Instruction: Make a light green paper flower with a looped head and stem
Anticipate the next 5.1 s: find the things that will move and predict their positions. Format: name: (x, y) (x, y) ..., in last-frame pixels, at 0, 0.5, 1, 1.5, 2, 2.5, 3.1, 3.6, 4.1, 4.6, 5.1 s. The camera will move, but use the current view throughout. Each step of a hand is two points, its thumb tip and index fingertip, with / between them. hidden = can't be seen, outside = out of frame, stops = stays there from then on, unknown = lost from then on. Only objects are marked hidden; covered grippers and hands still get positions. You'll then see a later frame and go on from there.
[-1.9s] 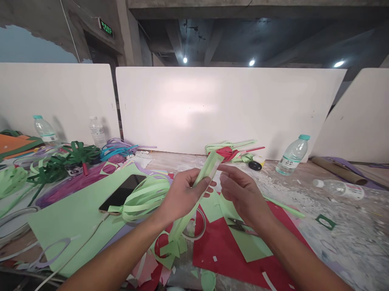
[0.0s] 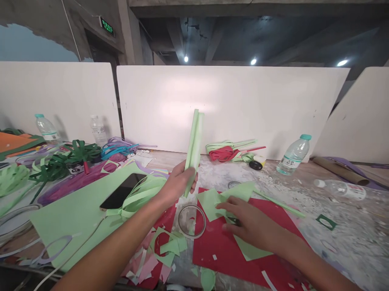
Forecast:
folded light green paper strip: (193, 152) (188, 150) (209, 164) (222, 165) (229, 173) (215, 165) (216, 166) (221, 164) (223, 165) (219, 161) (202, 147)
thin white tape roll: (192, 221) (212, 187) (214, 187) (222, 181) (222, 202) (215, 218) (212, 216) (214, 217) (213, 219) (210, 221) (193, 220)
small metal thread snips: (233, 219) (233, 219) (233, 219) (233, 219) hidden hidden (244, 219) (234, 205) (226, 202) (249, 216) (261, 218)
left hand: (196, 170)/(199, 167) (191, 166)/(195, 161) (212, 182)/(211, 188) (217, 193)/(220, 193) (218, 199)/(220, 194) (210, 186)/(213, 190) (210, 189)/(216, 192) (210, 192)/(215, 194) (212, 193)/(216, 196) (212, 188)/(214, 191) (204, 176)/(206, 178)
right hand: (225, 227)/(217, 212) (225, 189)/(229, 201) (219, 206)/(215, 207) (225, 189)/(227, 200) (220, 204)/(234, 215) (216, 230)/(226, 242) (251, 223)/(251, 225) (235, 211)/(227, 203) (226, 205)/(223, 201) (246, 218)/(241, 210) (195, 212)/(186, 204)

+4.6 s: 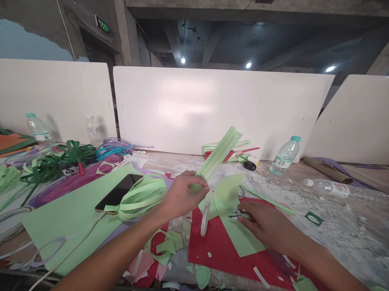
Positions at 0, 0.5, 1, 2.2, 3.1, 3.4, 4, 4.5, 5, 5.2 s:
folded light green paper strip: (214, 162) (198, 148) (199, 149) (207, 165) (188, 171) (189, 172) (191, 171) (190, 171) (192, 168) (193, 167)
thin white tape roll: (205, 218) (189, 219) hidden (222, 228) stops
small metal thread snips: (242, 214) (254, 215) stops
left hand: (207, 188)/(209, 191) (199, 176)/(202, 178) (199, 176)/(201, 178) (206, 187)/(213, 177) (200, 185)/(201, 179) (200, 183)/(198, 178) (202, 186)/(202, 179) (202, 190)/(201, 175) (207, 188)/(206, 175) (207, 180)/(206, 183)
right hand: (240, 216)/(235, 208) (191, 211)/(182, 204) unknown

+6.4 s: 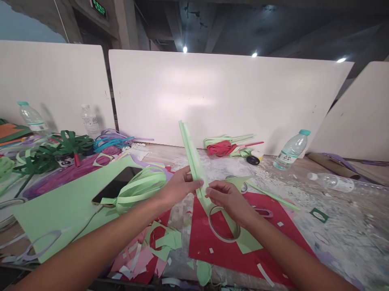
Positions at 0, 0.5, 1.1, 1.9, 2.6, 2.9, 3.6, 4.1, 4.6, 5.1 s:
folded light green paper strip: (196, 167) (200, 174) (219, 170) (221, 175) (205, 172) (204, 164) (210, 164) (217, 169) (220, 165) (221, 165)
left hand: (207, 182)/(205, 177) (201, 183)/(201, 165) (206, 187)/(211, 184) (205, 186)/(211, 187) (182, 163)/(182, 160) (202, 174)/(202, 173) (207, 189)/(197, 193) (200, 186)/(211, 179) (209, 190)/(212, 189) (207, 189)/(212, 190)
right hand: (207, 188)/(207, 193) (209, 186)/(208, 190) (209, 188)/(208, 190) (210, 190)/(208, 193) (212, 188)/(214, 191) (209, 194)/(210, 197) (211, 186)/(211, 190) (212, 188)/(217, 197) (214, 191)/(216, 197) (215, 192)/(215, 198)

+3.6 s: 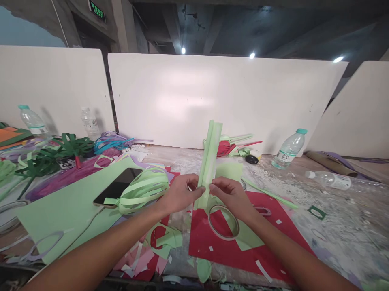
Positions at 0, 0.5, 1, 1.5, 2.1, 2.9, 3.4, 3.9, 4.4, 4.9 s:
folded light green paper strip: (208, 164) (215, 169) (218, 164) (219, 165) (218, 167) (205, 170) (204, 177) (212, 207) (214, 208) (214, 189)
left hand: (206, 188)/(196, 193) (199, 186)/(210, 179) (208, 189)/(211, 188) (206, 189)/(211, 189) (206, 189)/(210, 190) (161, 143)/(163, 142) (200, 165)/(199, 161) (213, 195)/(211, 204) (206, 181)/(212, 165) (225, 169)/(230, 172)
right hand: (210, 186)/(210, 189) (211, 188)/(216, 196) (213, 190)/(215, 196) (213, 191)/(214, 197) (212, 191)/(214, 197) (217, 185)/(222, 192) (211, 189)/(214, 196) (219, 177)/(217, 185) (218, 179)/(218, 188) (227, 174)/(226, 180)

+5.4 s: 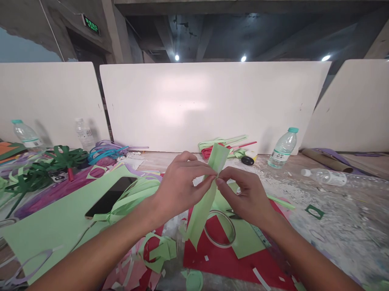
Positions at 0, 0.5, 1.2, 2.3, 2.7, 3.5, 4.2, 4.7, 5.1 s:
folded light green paper strip: (207, 196) (206, 197) (206, 196) (218, 210) (226, 215) (221, 216) (210, 214) (204, 214) (201, 213)
left hand: (214, 176)/(220, 179) (212, 176)/(218, 181) (210, 176)/(214, 177) (215, 178)/(221, 181) (217, 181)/(221, 182) (214, 181)/(220, 186) (212, 181)/(217, 185) (213, 181)/(214, 186) (213, 182)/(214, 186)
right hand: (219, 181)/(219, 188) (218, 181)/(219, 189) (216, 180)/(216, 187) (222, 179)/(226, 188) (222, 184)/(225, 190) (219, 186)/(220, 192) (217, 186)/(224, 197) (219, 187)/(224, 198) (218, 188)/(221, 200)

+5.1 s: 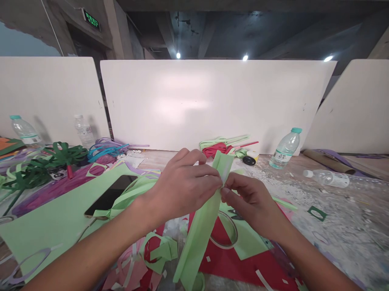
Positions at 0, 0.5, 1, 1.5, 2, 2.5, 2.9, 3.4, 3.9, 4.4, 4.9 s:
folded light green paper strip: (205, 214) (212, 190) (212, 190) (212, 190) (213, 189) (213, 189) (213, 189) (213, 189) (211, 193) (218, 196) (203, 180)
left hand: (218, 182)/(219, 187) (221, 182)/(223, 183) (220, 182)/(224, 185) (220, 181)/(226, 186) (219, 182)/(225, 182) (219, 181)/(226, 183) (219, 181)/(225, 182) (218, 181)/(225, 183) (211, 177)/(223, 180) (163, 141)/(169, 138) (200, 182)/(205, 168)
right hand: (222, 188)/(226, 201) (226, 187)/(227, 195) (226, 186)/(227, 196) (226, 187)/(226, 197) (226, 187)/(224, 195) (226, 187)/(222, 194) (226, 187)/(223, 194) (225, 188)/(220, 195) (224, 188)/(222, 195) (224, 173)/(223, 182) (221, 170)/(221, 176)

